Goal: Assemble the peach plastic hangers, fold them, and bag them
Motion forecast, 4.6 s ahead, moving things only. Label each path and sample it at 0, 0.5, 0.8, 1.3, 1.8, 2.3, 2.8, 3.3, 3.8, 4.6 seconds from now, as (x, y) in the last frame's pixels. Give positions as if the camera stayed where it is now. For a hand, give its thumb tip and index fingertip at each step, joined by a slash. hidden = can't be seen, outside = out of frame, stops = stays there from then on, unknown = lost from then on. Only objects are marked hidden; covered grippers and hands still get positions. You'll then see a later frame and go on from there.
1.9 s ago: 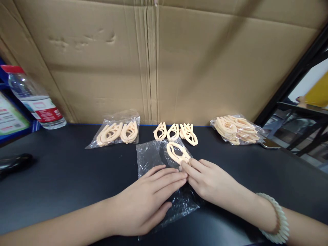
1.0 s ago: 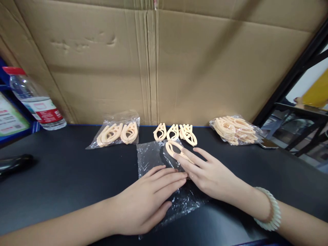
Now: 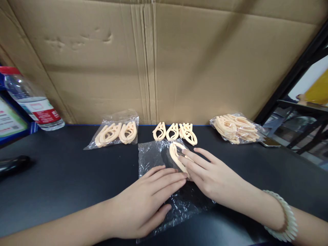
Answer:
clear plastic bag: (171, 183) (171, 183) (171, 183) (171, 183) (171, 183) (170, 185) (169, 183) (165, 181) (162, 182) (166, 181)
folded peach plastic hanger: (189, 135) (189, 135) (188, 134) (199, 153) (203, 152) (201, 142) (212, 169) (178, 186) (158, 171) (161, 170)
left hand: (166, 204)/(191, 183) (166, 204)/(192, 188) (166, 204)/(191, 188) (167, 203)/(192, 187) (167, 203)/(192, 187) (163, 193)/(182, 180) (161, 187)/(178, 174) (162, 186)/(179, 173) (165, 191)/(181, 176) (167, 205)/(190, 193)
right hand: (190, 175)/(181, 166) (210, 156)/(208, 165) (196, 151)/(187, 139) (216, 152)/(192, 142) (212, 155)/(202, 148) (212, 139)/(206, 138) (226, 157)/(228, 152) (189, 204)/(187, 207) (181, 204)/(171, 199) outside/(163, 201)

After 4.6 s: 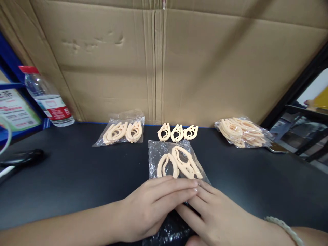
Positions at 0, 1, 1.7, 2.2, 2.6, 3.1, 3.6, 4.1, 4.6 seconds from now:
clear plastic bag: (175, 179) (174, 182) (177, 183) (180, 185) (181, 187) (179, 184) (182, 184) (178, 183) (179, 182)
folded peach plastic hanger: (168, 169) (165, 162) stops
folded peach plastic hanger: (191, 133) (191, 133) (191, 133) (191, 133) (191, 133) (195, 136) (218, 139) (227, 207) (190, 161)
left hand: (175, 203)/(197, 192) (175, 201)/(200, 192) (172, 195)/(193, 187) (169, 194)/(192, 189) (168, 196)/(193, 192) (169, 196)/(190, 192) (171, 195)/(194, 191) (167, 187)/(187, 178) (172, 194)/(193, 190)
right hand: outside/(169, 199) outside/(171, 187) (182, 238)/(181, 181) (219, 186)/(212, 195) (201, 137)/(194, 127) (203, 139)/(197, 137) (230, 132)/(227, 127) (246, 219)/(239, 214) (202, 189)/(199, 194)

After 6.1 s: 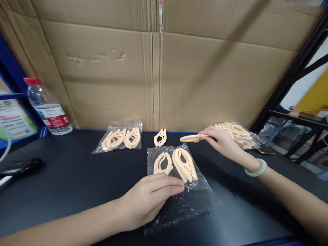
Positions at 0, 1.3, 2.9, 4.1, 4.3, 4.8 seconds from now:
clear plastic bag: (177, 186) (173, 180) (171, 185) (172, 185) (170, 185) (177, 188)
folded peach plastic hanger: (194, 138) (163, 164) (161, 166) stops
folded peach plastic hanger: (160, 137) (160, 137) (168, 138) (186, 194) (181, 165) (180, 169)
left hand: (170, 193)/(188, 191) (168, 190)/(184, 182) (164, 197)/(185, 195) (165, 188)/(181, 182) (165, 190)/(181, 183) (165, 201)/(185, 200)
right hand: (205, 137)/(200, 137) (179, 203)/(169, 190) (176, 139)/(172, 139) (185, 224)/(185, 232) (184, 201)/(184, 200) (219, 188)/(196, 180)

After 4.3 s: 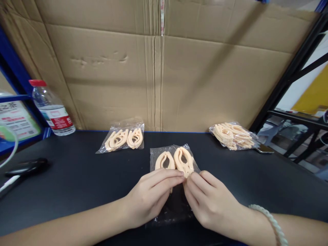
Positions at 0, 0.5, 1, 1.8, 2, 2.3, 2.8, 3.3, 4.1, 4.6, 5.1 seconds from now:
clear plastic bag: (174, 181) (181, 184) (178, 185) (177, 174) (178, 180) (177, 177) (178, 178) (175, 176) (179, 172) (178, 155) (174, 152)
left hand: (169, 186)/(185, 179) (170, 197)/(189, 195) (134, 212)/(184, 197) (150, 197)/(150, 209) (159, 189)/(156, 198) (164, 185)/(160, 183) (159, 182)/(165, 181) (184, 220)/(205, 192) (182, 175)/(192, 174) (179, 153)/(188, 150) (173, 143)/(173, 141)
right hand: (188, 196)/(187, 195) (220, 184)/(198, 176) (210, 192)/(209, 196) (209, 181)/(209, 189) (204, 172)/(209, 182) (201, 175)/(203, 177) (203, 173)/(193, 163) (195, 172)/(185, 172) (192, 154)/(187, 154) (191, 158)/(185, 155) (192, 158)/(185, 157)

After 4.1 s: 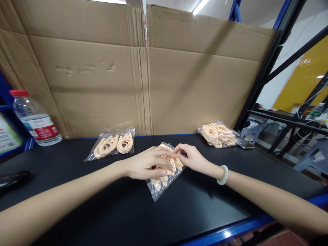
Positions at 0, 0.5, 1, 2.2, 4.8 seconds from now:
clear plastic bag: (165, 172) (165, 157) (162, 154) (159, 164) (220, 125)
left hand: (166, 174)/(176, 173) (166, 155)/(175, 151) (161, 146)/(162, 144) (145, 163)/(142, 164) unknown
right hand: (178, 155)/(174, 155) (175, 159)/(170, 156) (178, 159)/(172, 158) (167, 161)/(175, 159) (233, 116)/(231, 117)

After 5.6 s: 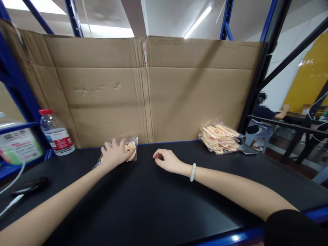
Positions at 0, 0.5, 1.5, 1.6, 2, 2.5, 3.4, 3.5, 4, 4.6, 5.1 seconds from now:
clear bag of peach hangers: (120, 152) (153, 170) (158, 179) (159, 178) (161, 184) (161, 186) (160, 185) (160, 185) (161, 185) (159, 188) (158, 188)
folded peach plastic hanger: hidden hidden (159, 169) (159, 169) (160, 172) (161, 175) (178, 158) (183, 144) (163, 150) stops
left hand: (133, 148)/(126, 142) (149, 171)/(157, 154) (151, 175)/(153, 161) (149, 174)/(152, 162) (151, 181)/(156, 165) (152, 182)/(157, 166) (151, 180)/(155, 166) stops
right hand: (157, 161)/(153, 160) (181, 147)/(178, 147) (191, 172)/(173, 184) (191, 171)/(171, 182) (176, 179)/(161, 176) (168, 186)/(153, 180) (184, 143)/(184, 146) (192, 132)/(192, 137) (181, 154)/(177, 150) (169, 209)/(157, 193) (163, 217)/(155, 192)

